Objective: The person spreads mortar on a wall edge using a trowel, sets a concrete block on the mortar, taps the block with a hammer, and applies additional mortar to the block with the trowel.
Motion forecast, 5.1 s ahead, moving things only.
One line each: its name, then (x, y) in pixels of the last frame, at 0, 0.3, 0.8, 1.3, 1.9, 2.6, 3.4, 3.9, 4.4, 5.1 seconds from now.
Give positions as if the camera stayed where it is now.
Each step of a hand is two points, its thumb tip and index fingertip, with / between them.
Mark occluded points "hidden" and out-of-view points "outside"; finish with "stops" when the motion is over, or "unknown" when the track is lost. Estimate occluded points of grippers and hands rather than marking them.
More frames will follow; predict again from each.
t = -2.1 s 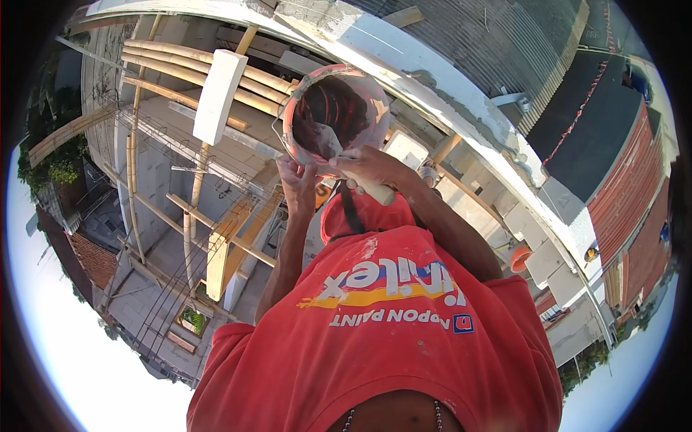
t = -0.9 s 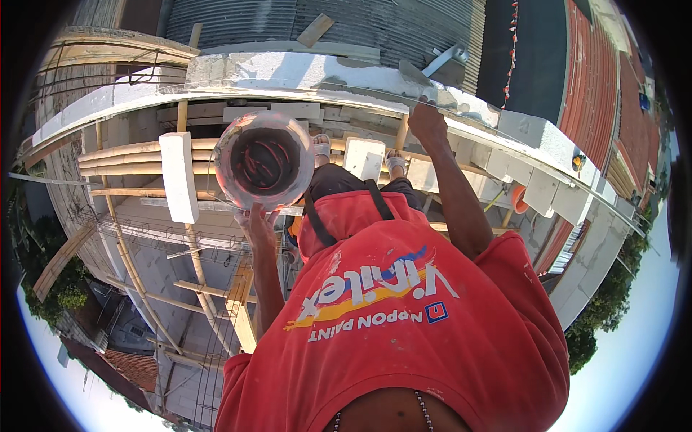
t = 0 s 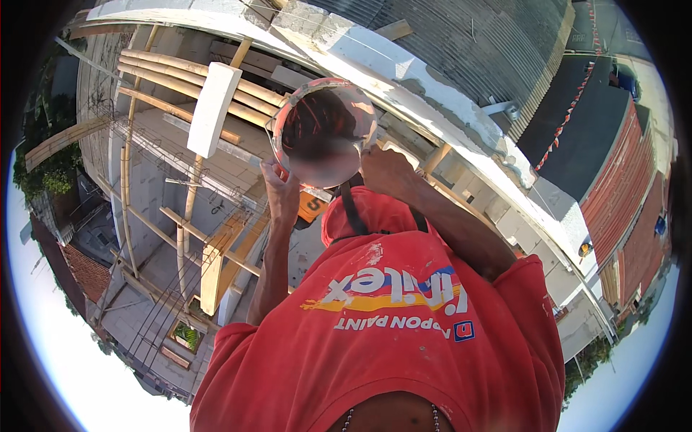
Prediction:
red mortar bucket: (322, 130) (327, 124) (322, 114) (321, 128) (322, 126) (316, 132) (304, 128) (334, 131) (333, 129) (311, 125)
wooden-handled trowel: (358, 149) (345, 163) (359, 149) (483, 136) (501, 148) (522, 164) (490, 213) (370, 135) (359, 134) (381, 142)
left hand: (297, 167)/(284, 163) (302, 168)/(286, 154) (300, 158)/(282, 149) (299, 161)/(281, 153) (297, 160)/(281, 151) (292, 167)/(274, 158) (277, 159)/(276, 152) (309, 164)/(293, 155) (310, 168)/(294, 160) (293, 161)/(278, 157)
right hand: (370, 170)/(371, 157) (347, 175)/(360, 170) (383, 168)/(373, 179) (471, 163)/(485, 149) (486, 171)/(497, 166) (513, 180)/(517, 178) (481, 220)/(473, 220) (376, 166)/(380, 158) (369, 170)/(370, 155) (406, 156)/(394, 169)

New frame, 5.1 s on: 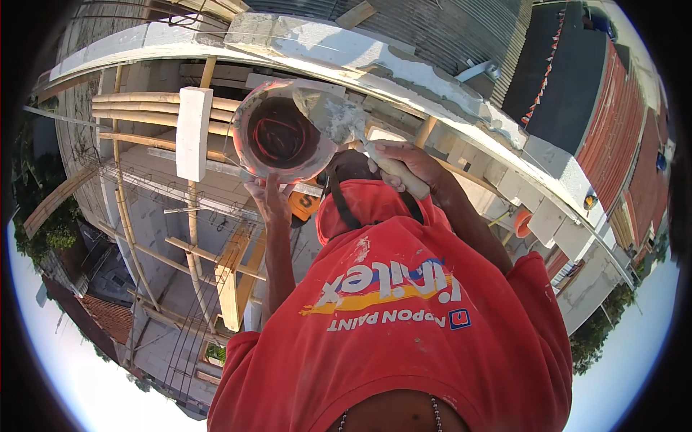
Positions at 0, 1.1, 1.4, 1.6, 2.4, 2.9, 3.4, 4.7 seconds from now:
red mortar bucket: (285, 132) (279, 141) (275, 159) (269, 155) (272, 133) (307, 141) (340, 145) (346, 148)
wooden-handled trowel: (355, 137) (380, 96) (355, 89) (389, 132) (382, 141) (326, 151) (365, 149) (373, 145)
left hand: (276, 172)/(262, 171) (267, 174)/(254, 174) (265, 194)/(249, 191) (254, 188)/(248, 186) (267, 162)/(274, 155) (309, 187)/(298, 171) (338, 198)/(321, 182) (340, 200)/(323, 183)
right hand: (383, 145)/(374, 161) (375, 114)/(368, 117) (359, 110)/(351, 111) (391, 153)/(391, 156) (399, 173)/(402, 158) (345, 184)/(345, 171) (400, 171)/(387, 156) (409, 173)/(390, 152)

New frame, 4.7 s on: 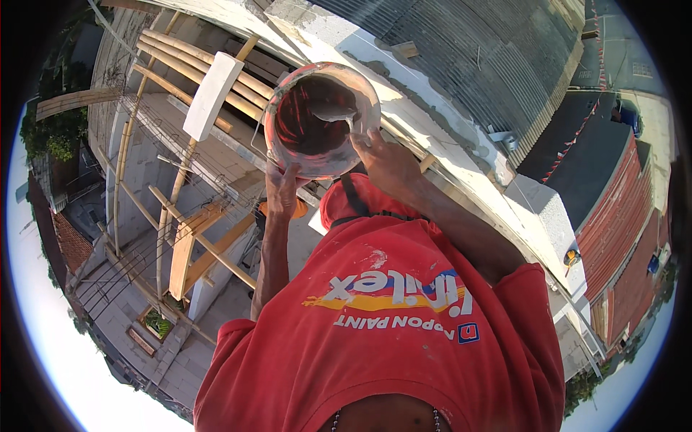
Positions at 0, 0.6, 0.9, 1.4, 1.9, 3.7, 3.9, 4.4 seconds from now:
red mortar bucket: (321, 120) (319, 121) (313, 117) (314, 125) (315, 123) (273, 128) (282, 118) (297, 106)
wooden-handled trowel: (343, 117) (347, 139) (337, 113) (336, 137) (359, 106) (471, 207) (483, 215) (511, 223)
left hand: (298, 164)/(290, 147) (295, 164)/(289, 148) (291, 165)/(283, 148) (290, 171)/(283, 156) (292, 173)/(281, 147) (255, 171)/(244, 154) (259, 159)/(249, 144) (267, 141)/(259, 127)
right hand: (370, 153)/(358, 129) (362, 170)/(353, 148) (355, 157)/(350, 133) (360, 169)/(350, 145) (380, 134)/(379, 114) (457, 232)/(467, 227) (474, 229)/(471, 229) (506, 248)/(498, 242)

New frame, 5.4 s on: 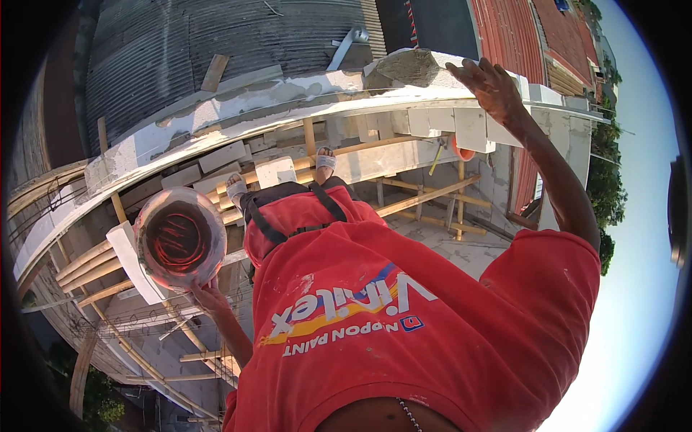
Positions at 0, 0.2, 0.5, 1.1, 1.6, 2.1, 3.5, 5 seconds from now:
red mortar bucket: (180, 239) (182, 236) (185, 240) (187, 241) (184, 237) (187, 221) (189, 229) (186, 229)
wooden-handled trowel: (426, 69) (452, 66) (458, 49) (459, 62) (265, 169) (203, 234) (225, 202) (209, 198)
left hand: (194, 278)/(182, 274) (197, 276)/(184, 271) (201, 277)/(189, 274) (204, 280)/(191, 276) (207, 276)/(191, 271) (205, 265)/(195, 255) (206, 275)/(194, 266) (206, 271)/(194, 263)
right hand: (472, 79)/(454, 65) (501, 78)/(481, 62) (485, 73)/(484, 72) (478, 57)/(494, 67) (304, 194)/(280, 176) (227, 263)/(214, 250) (246, 209)/(225, 205) (236, 220)/(214, 211)

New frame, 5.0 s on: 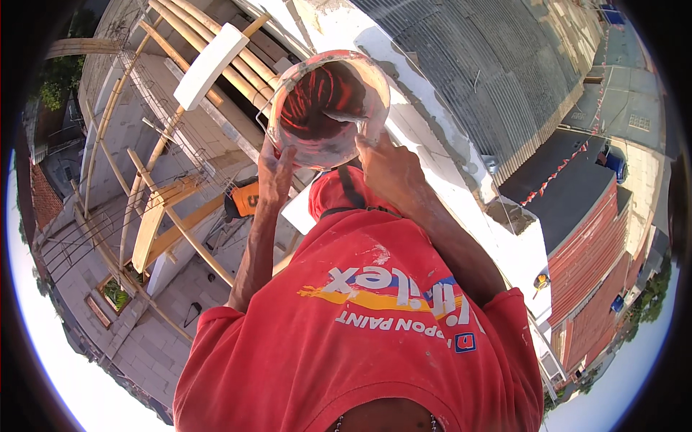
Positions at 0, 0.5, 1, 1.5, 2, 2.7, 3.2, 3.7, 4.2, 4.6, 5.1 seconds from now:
red mortar bucket: (328, 108) (327, 106) (336, 96) (279, 89) (296, 89) (282, 93) (384, 189) (412, 252) (417, 249) (418, 244) (413, 241)
wooden-handled trowel: (353, 119) (364, 104) (326, 124) (405, 180) (464, 250) (426, 277) (370, 204) (424, 255) stops
left hand: (295, 145)/(289, 127) (292, 150)/(286, 127) (289, 149)/(281, 132) (253, 135)/(246, 123) (265, 117)/(256, 103) (249, 115)/(249, 104) (374, 188)/(375, 167) (411, 251)/(412, 226) (371, 175)/(373, 161) (357, 152)/(355, 137) (358, 150)/(358, 135)
right hand: (368, 158)/(364, 132) (379, 140)/(385, 120) (356, 163)/(361, 136) (437, 238)/(443, 223) (479, 278)/(470, 275) (460, 316)/(449, 307) (396, 240)/(393, 237) (440, 234)/(428, 229) (414, 257)/(412, 253) (423, 255)/(420, 253) (428, 256)/(424, 257)

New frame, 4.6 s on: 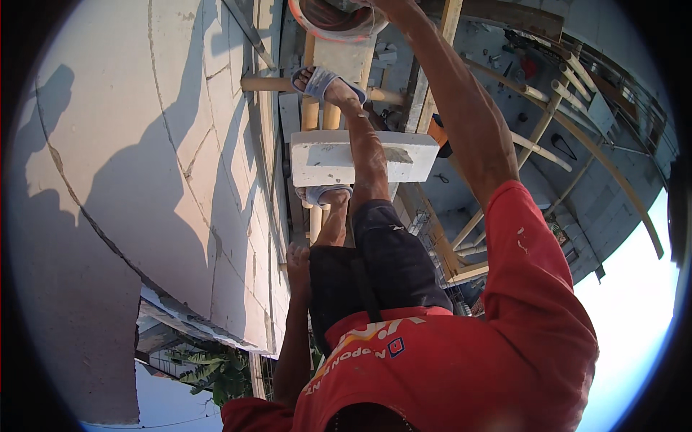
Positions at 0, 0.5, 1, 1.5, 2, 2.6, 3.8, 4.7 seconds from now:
red mortar bucket: (337, 13) (339, 34) (339, 48) (339, 48) (339, 48) (339, 48) (339, 48) hidden
small white block offcut: (404, 157) (404, 157) (404, 157) (405, 153) (358, 64) (351, 72) stops
left hand: (304, 250)/(294, 244) (301, 252)/(290, 246) (295, 250)/(283, 244) (290, 250)/(276, 243) (296, 250)/(284, 245) (280, 282)/(264, 276) (233, 325)/(245, 297) (253, 335)/(274, 299)
right hand: outside outside (406, 149)/(418, 161) (391, 162)/(433, 151) (359, 74)/(343, 48) (363, 119)/(370, 91) (316, 268)/(312, 254) (413, 230)/(418, 220)

